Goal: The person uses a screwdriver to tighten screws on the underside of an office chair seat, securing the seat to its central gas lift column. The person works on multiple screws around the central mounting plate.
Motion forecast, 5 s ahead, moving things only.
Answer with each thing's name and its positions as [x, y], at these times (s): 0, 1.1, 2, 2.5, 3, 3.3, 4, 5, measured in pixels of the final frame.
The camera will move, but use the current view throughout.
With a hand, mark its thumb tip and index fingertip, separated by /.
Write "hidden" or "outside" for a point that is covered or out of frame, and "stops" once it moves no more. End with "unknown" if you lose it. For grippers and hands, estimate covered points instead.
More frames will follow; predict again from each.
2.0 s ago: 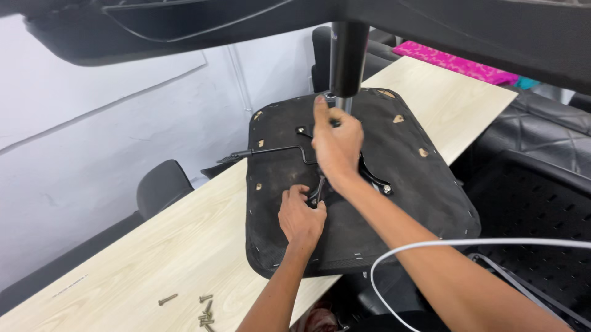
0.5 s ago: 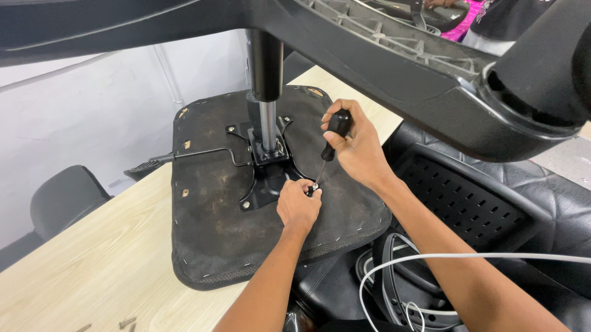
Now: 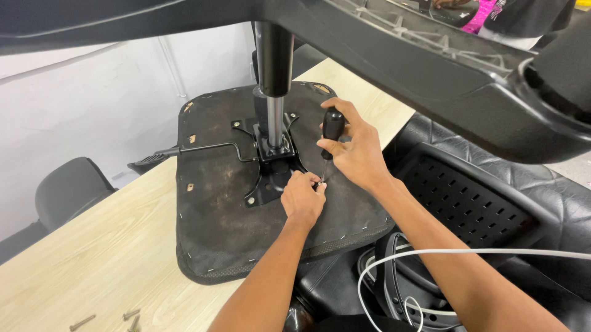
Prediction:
right hand: [320, 143]/[325, 103] [334, 131]/[362, 106] [314, 127]/[331, 101] [313, 131]/[330, 105] [321, 139]/[330, 100] [316, 139]/[339, 109] [321, 136]/[342, 109] [318, 136]/[350, 107]

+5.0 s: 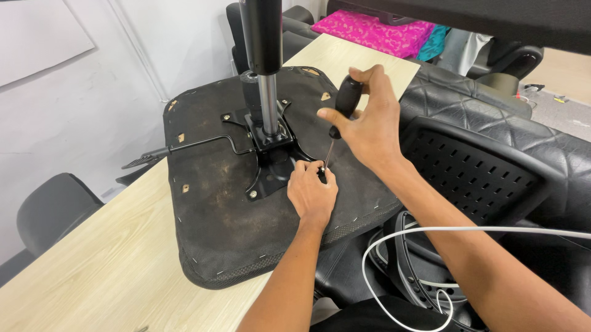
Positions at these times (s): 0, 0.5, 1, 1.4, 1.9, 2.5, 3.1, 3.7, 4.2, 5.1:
black-handled screwdriver: [344, 107] [345, 108] [335, 111] [330, 109] [327, 110] [333, 108] [332, 103] [321, 103] [333, 106] [330, 110]
left hand: [327, 170]/[322, 167] [331, 169]/[321, 168] [331, 170]/[320, 169] [327, 169]/[321, 167] [330, 167]/[319, 163] [325, 170]/[320, 161] [325, 169]/[318, 159] [328, 168]/[314, 156] [328, 168]/[317, 158] [329, 168]/[319, 162]
right hand: [321, 114]/[352, 77] [332, 118]/[356, 79] [327, 117]/[345, 82] [317, 114]/[340, 83] [312, 109]/[333, 80] [317, 114]/[336, 81] [315, 111]/[334, 77] [303, 109]/[315, 72] [314, 111]/[330, 80] [318, 120]/[322, 81]

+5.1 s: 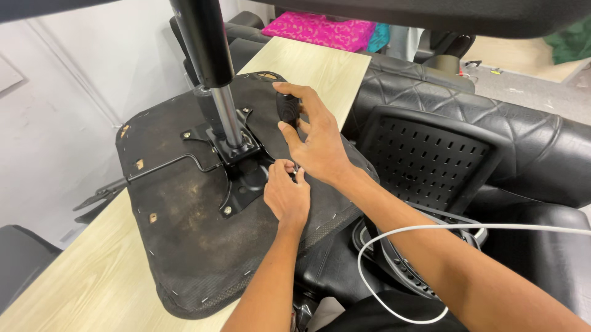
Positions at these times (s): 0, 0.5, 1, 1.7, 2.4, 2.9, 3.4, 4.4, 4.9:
black-handled screwdriver: [289, 114] [301, 111] [300, 113] [303, 111] [310, 106] [281, 107] [288, 107] [303, 106] [297, 106]
right hand: [279, 127]/[276, 87] [293, 120]/[296, 84] [288, 124]/[291, 87] [293, 127]/[302, 72] [292, 116]/[313, 70] [266, 120]/[274, 75] [270, 122]/[282, 74] [290, 121]/[304, 77] [288, 121]/[298, 71]

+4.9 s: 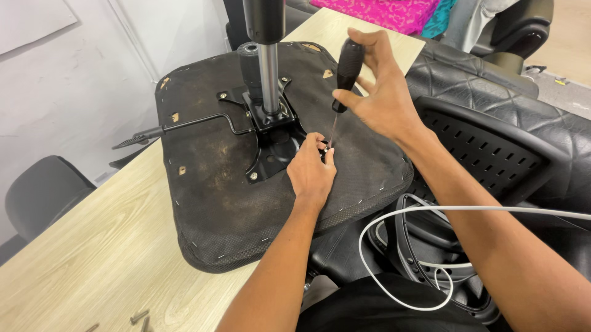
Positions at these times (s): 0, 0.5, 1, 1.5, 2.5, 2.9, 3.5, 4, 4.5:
black-handled screwdriver: [346, 77] [344, 84] [346, 84] [355, 86] [361, 81] [346, 82] [344, 78] [343, 80] [347, 83]
right hand: [334, 91]/[355, 39] [330, 94]/[355, 52] [329, 89]/[356, 59] [336, 87]/[362, 53] [339, 82]/[375, 48] [322, 86]/[352, 51] [333, 86]/[352, 45] [328, 82]/[345, 47] [338, 92]/[349, 51]

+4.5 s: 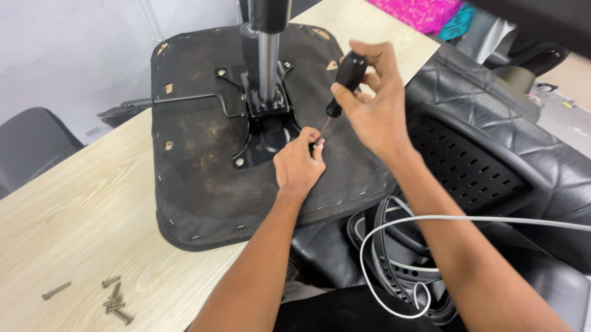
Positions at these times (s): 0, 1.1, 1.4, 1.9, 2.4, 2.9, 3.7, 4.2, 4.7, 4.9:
black-handled screwdriver: [345, 81] [404, 93] [434, 78] [500, 28] [493, 58] [375, 101] [374, 104] [375, 98] [351, 84] [347, 84]
black star-shaped chair base: [549, 20] [549, 20] outside outside outside stops
silver screw: [315, 146] [332, 153] [332, 153] [332, 153] [332, 153] [332, 153] [336, 146] [336, 142] [332, 142] [330, 145]
left hand: [321, 144]/[316, 137] [199, 94]/[182, 88] outside outside [221, 43]/outside [333, 161]/[318, 152] [324, 156]/[316, 154] [324, 155]/[317, 157] [322, 156]/[318, 157] [320, 157]/[316, 155]
right hand: [335, 89]/[353, 47] [355, 81]/[425, 26] [382, 31]/[406, 35] outside [480, 5]/[468, 49] [405, 43]/[389, 72] [395, 57]/[383, 74] [382, 51]/[382, 67] [345, 84]/[361, 40] [339, 94]/[355, 47]

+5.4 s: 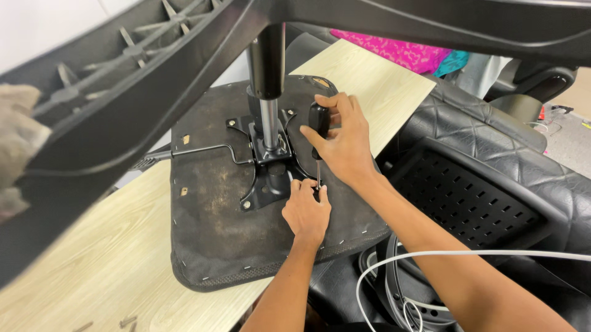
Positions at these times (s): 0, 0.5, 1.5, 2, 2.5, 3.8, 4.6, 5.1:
black-handled screwdriver: [319, 128] [322, 126] [323, 127] [317, 125] [322, 128] [312, 122] [319, 121] [332, 123]
left hand: [324, 188]/[315, 187] [322, 186]/[313, 187] [319, 184]/[311, 185] [317, 184]/[312, 183] [317, 185]/[310, 183] [317, 181]/[310, 185] [317, 183]/[309, 175] [318, 185]/[309, 175]
right hand: [303, 130]/[318, 100] [308, 128]/[328, 107] [313, 134]/[316, 96] [306, 130]/[311, 89] [308, 131]/[322, 98] [297, 127]/[306, 95] [305, 124]/[318, 91] [320, 129]/[335, 93]

